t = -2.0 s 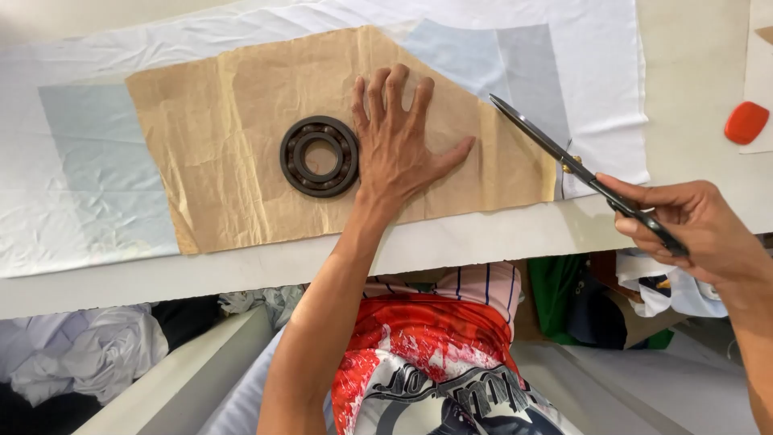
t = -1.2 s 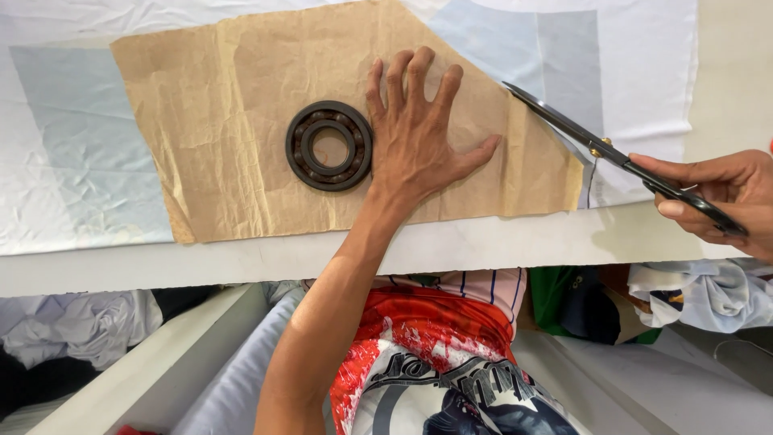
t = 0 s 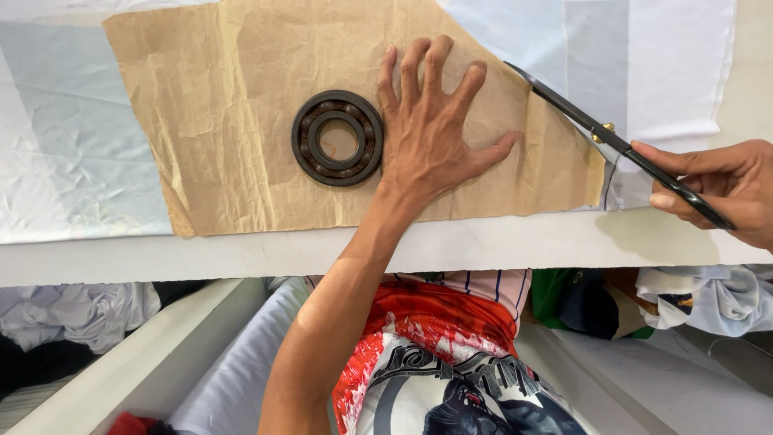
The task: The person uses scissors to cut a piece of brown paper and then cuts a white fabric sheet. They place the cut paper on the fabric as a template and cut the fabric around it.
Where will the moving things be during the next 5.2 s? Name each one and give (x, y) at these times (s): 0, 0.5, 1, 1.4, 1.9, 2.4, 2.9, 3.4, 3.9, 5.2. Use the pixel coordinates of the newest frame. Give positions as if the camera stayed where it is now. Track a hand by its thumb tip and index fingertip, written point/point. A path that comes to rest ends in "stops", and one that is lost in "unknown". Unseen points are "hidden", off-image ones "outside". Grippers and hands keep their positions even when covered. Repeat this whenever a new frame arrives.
black tailor scissors: (603, 133) (593, 128) (586, 123) (578, 115) (568, 108) (560, 102) (552, 96) (541, 88) (532, 82) (504, 65)
left hand: (512, 134)/(477, 77) (513, 134)/(477, 77) (513, 134)/(477, 77) (514, 133)/(470, 64) (513, 134)/(467, 66) (513, 137)/(465, 72) (515, 135)/(464, 70) (513, 137)/(464, 67) (514, 136)/(466, 62) (512, 137)/(466, 59)
right hand: (657, 205)/(635, 143) (643, 198)/(630, 142) (634, 194)/(623, 140) (624, 188)/(611, 133) (616, 181)/(603, 125) (609, 175)/(596, 122) (598, 167)/(588, 115) (586, 161)/(576, 108) (574, 154)/(564, 100) (550, 135)/(536, 82)

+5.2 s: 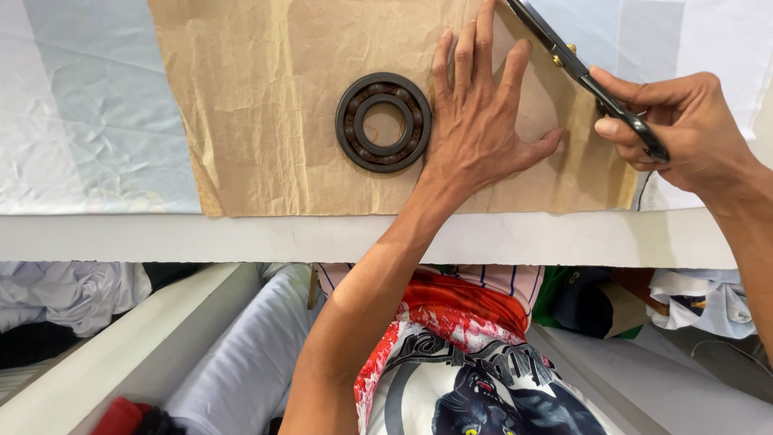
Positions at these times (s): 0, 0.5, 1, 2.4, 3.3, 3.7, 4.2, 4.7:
black tailor scissors: (565, 56) (555, 43) (539, 29) (704, 87) outside outside stops
dark metal ball bearing: (383, 122) (383, 122) (383, 122) (383, 122) (383, 122) (383, 122) (387, 119) (342, 197)
left hand: (559, 131)/(523, 48) (562, 131)/(523, 49) (562, 134)/(523, 47) (562, 133)/(530, 54) (571, 211)/(556, 160) (393, 208)/(361, 180) (424, 150)/(363, 77) (388, 242)/(288, 179)
right hand: (602, 131)/(590, 77) (584, 123)/(576, 64) (568, 107)/(558, 49) (659, 173)/(710, 115) (725, 195)/outside (742, 208)/outside (614, 216)/(617, 225) (641, 195)/(644, 189)

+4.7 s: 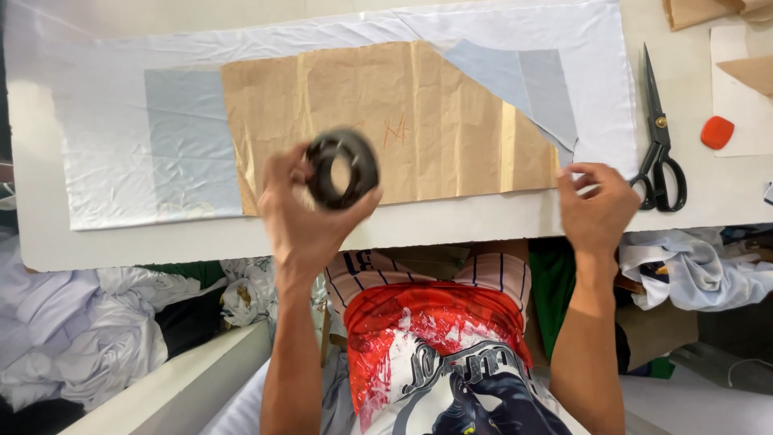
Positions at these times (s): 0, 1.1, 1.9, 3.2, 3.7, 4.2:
dark metal ball bearing: (342, 170) (373, 300) (370, 298) (368, 297) stops
brown paper pattern: (386, 124) (343, 129) (332, 131) (338, 130) (327, 128) (287, 131)
left hand: (374, 193)/(306, 152) (363, 302)/(377, 284) (357, 296)/(372, 280) (353, 295)/(369, 278) stops
right hand: (565, 172)/(566, 168) (382, 142)/(387, 137) (403, 132)/(422, 132) (419, 128)/(419, 133) (361, 87)/(370, 96) (339, 104)/(350, 116)

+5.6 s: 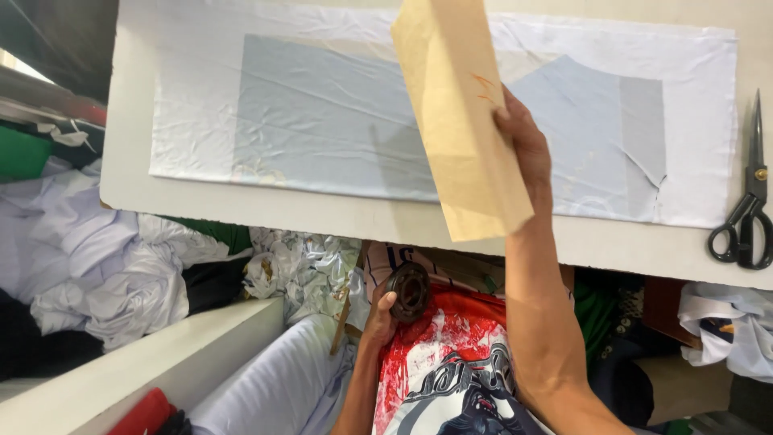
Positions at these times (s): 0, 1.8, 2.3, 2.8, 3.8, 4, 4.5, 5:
dark metal ball bearing: (408, 292) (573, 71) outside outside outside outside hidden hidden
brown paper pattern: (461, 115) outside stops
white fabric with blue print: (393, 118) (393, 118) (393, 118) (393, 118) (393, 118) (440, 124) (423, 117) (401, 118)
left hand: (394, 291)/(406, 271) (550, 80)/(502, 79) unknown
right hand: (492, 115)/(467, 77) outside (717, 231)/(712, 230) (702, 228)/(707, 224) (546, 223)/(561, 204) (552, 223)/(576, 200) (576, 221)/(599, 198) (615, 210)/(640, 223)

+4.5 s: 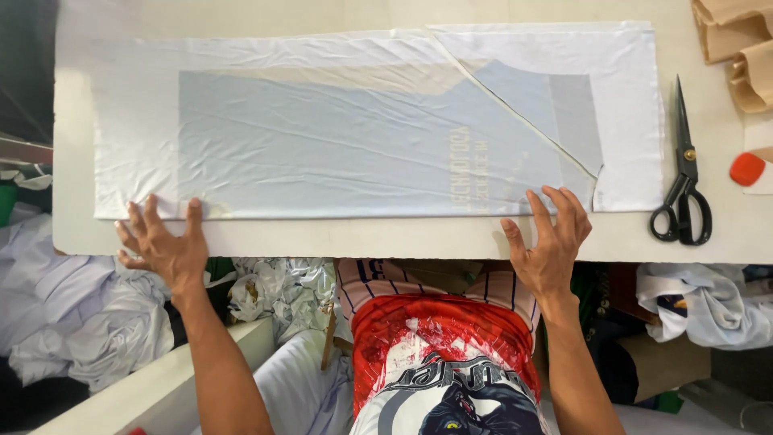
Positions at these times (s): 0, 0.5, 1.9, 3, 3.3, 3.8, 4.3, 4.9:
white fabric with blue print: (362, 130) (341, 134) (279, 138) (288, 141) (330, 147) stops
left hand: (195, 199)/(151, 195) (105, 220)/(72, 236) (26, 204)/(56, 210) (23, 193)/(57, 206) (25, 193)/(56, 206) (32, 190)/(54, 206) (105, 230)/(83, 255) (124, 213)/(98, 244)
right hand: (505, 221)/(528, 196) (548, 204)/(573, 214) (468, 166)/(477, 175) (406, 197)/(399, 166) (441, 221)/(440, 193) (588, 196)/(605, 177) (666, 205)/(688, 179) (702, 211)/(715, 166)

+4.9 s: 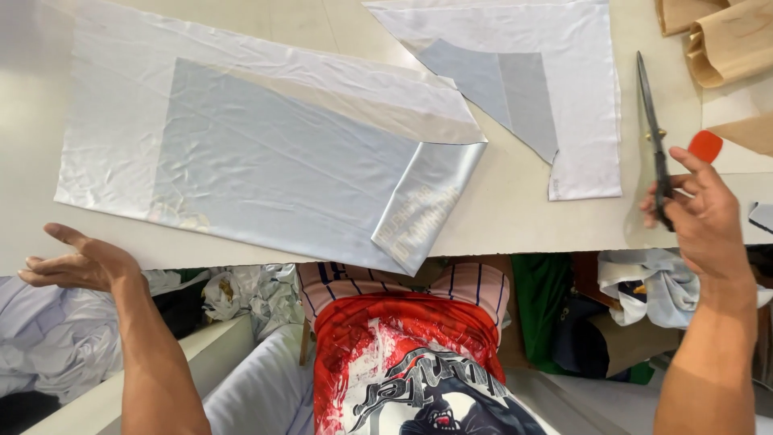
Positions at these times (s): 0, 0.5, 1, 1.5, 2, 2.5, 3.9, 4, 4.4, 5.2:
black tailor scissors: (656, 137) (567, 187) (567, 155) (562, 146) (564, 144) (550, 139) (527, 134) (521, 133) (518, 132) (491, 123)
left hand: (44, 230)/(20, 264) (48, 230)/(35, 250) (50, 228)/(25, 248) (48, 232)/(10, 266) (49, 230)/(12, 265) (50, 231)/(15, 265) (55, 232)/(22, 268) (56, 231)/(20, 269) (59, 230)/(23, 267) (61, 229)/(20, 255)
right hand: (657, 200)/(670, 151) (614, 245)/(597, 197) (625, 192)/(594, 160) (618, 181)/(588, 148) (624, 176)/(590, 143) (609, 175)/(575, 140) (581, 170)/(552, 136) (576, 169)/(547, 135) (570, 167)/(543, 136) (540, 159)/(516, 127)

